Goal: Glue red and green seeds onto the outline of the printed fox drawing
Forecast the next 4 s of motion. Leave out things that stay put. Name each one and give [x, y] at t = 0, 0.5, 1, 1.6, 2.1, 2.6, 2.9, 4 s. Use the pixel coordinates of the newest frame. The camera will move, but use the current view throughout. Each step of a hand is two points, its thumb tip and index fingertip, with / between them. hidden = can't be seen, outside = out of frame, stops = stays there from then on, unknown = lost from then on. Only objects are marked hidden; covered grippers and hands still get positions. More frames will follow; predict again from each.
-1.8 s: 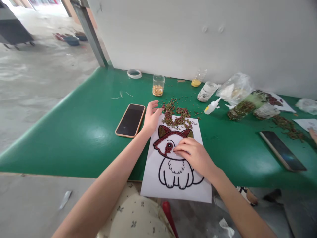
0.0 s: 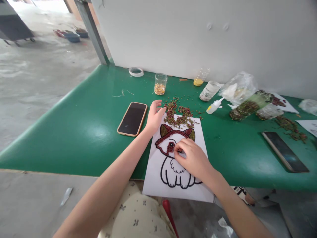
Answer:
small red seed: hidden hidden hidden hidden [200, 115] [199, 115] [199, 115] [180, 151]
right hand: [177, 150]/[177, 154] [177, 151]/[176, 154] [189, 119]/[189, 119] [202, 108]/[200, 110] [201, 116]/[202, 118] [201, 116]/[200, 118] [200, 115]/[199, 117] [182, 151]/[181, 154]

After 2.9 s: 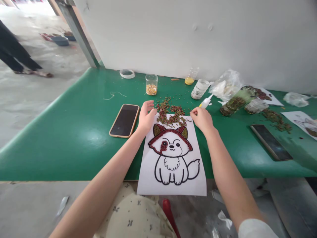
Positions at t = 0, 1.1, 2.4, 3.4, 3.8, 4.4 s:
small red seed: [191, 113] [172, 150] [173, 148] [171, 148] [170, 148] [168, 148]
right hand: [191, 113]/[191, 115] [175, 150]/[174, 152] [177, 148]/[176, 151] [176, 149]/[174, 151] [176, 149]/[172, 149] [174, 149]/[170, 149]

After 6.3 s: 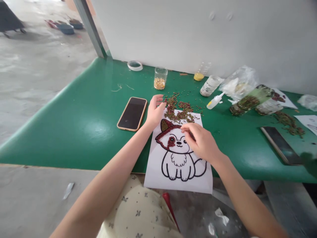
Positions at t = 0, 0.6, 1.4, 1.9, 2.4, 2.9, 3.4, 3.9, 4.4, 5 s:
left hand: [164, 104]/[163, 97] [165, 103]/[163, 97] [187, 119]/[183, 116] [183, 113]/[182, 115] [181, 113]/[182, 115] [180, 113]/[180, 116] [166, 104]/[167, 107] [155, 97]/[157, 106] [156, 95]/[157, 103] [158, 93]/[160, 105]
right hand: [187, 133]/[182, 131] [206, 103]/[205, 101] [186, 110]/[186, 109] [182, 110]/[183, 112] [182, 110]/[181, 112] [182, 110]/[180, 112] [188, 107]/[188, 107] [201, 105]/[206, 104] [204, 108]/[202, 110] [197, 115]/[198, 116]

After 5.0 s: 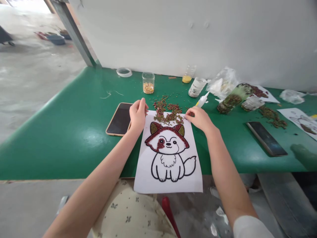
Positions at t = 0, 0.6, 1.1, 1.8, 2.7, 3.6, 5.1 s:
small red seed: [185, 116] [185, 117] [185, 117] [171, 138] [168, 143] [165, 145] [164, 146]
right hand: [186, 116]/[187, 117] [186, 117]/[186, 119] [185, 118]/[186, 120] [171, 137]/[172, 140] [169, 142]/[170, 146] [167, 144]/[166, 147] [166, 145]/[167, 147]

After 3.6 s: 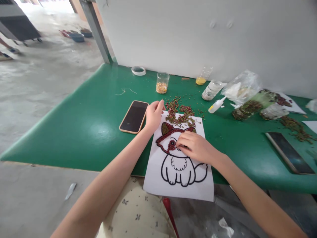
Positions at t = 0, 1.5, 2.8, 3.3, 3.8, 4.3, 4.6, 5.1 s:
small red seed: hidden hidden hidden [194, 113] [195, 114] [183, 126] [177, 141] [178, 142]
right hand: [179, 146]/[177, 148] [178, 146]/[178, 149] [202, 114]/[194, 112] [196, 114]/[192, 114] [197, 114]/[193, 116] [186, 126]/[185, 126] [180, 140]/[179, 142] [181, 144]/[180, 141]

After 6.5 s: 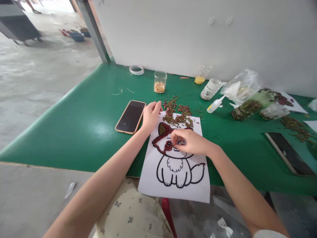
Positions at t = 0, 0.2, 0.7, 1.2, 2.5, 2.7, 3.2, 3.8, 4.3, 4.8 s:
right hand: [178, 145]/[174, 144] [177, 146]/[174, 144] [176, 145]/[174, 144] [176, 144]/[172, 144] [174, 144]/[171, 147] [174, 144]/[171, 147] [174, 144]/[173, 146] [175, 144]/[173, 147] [189, 120]/[184, 122] [201, 117]/[199, 118]

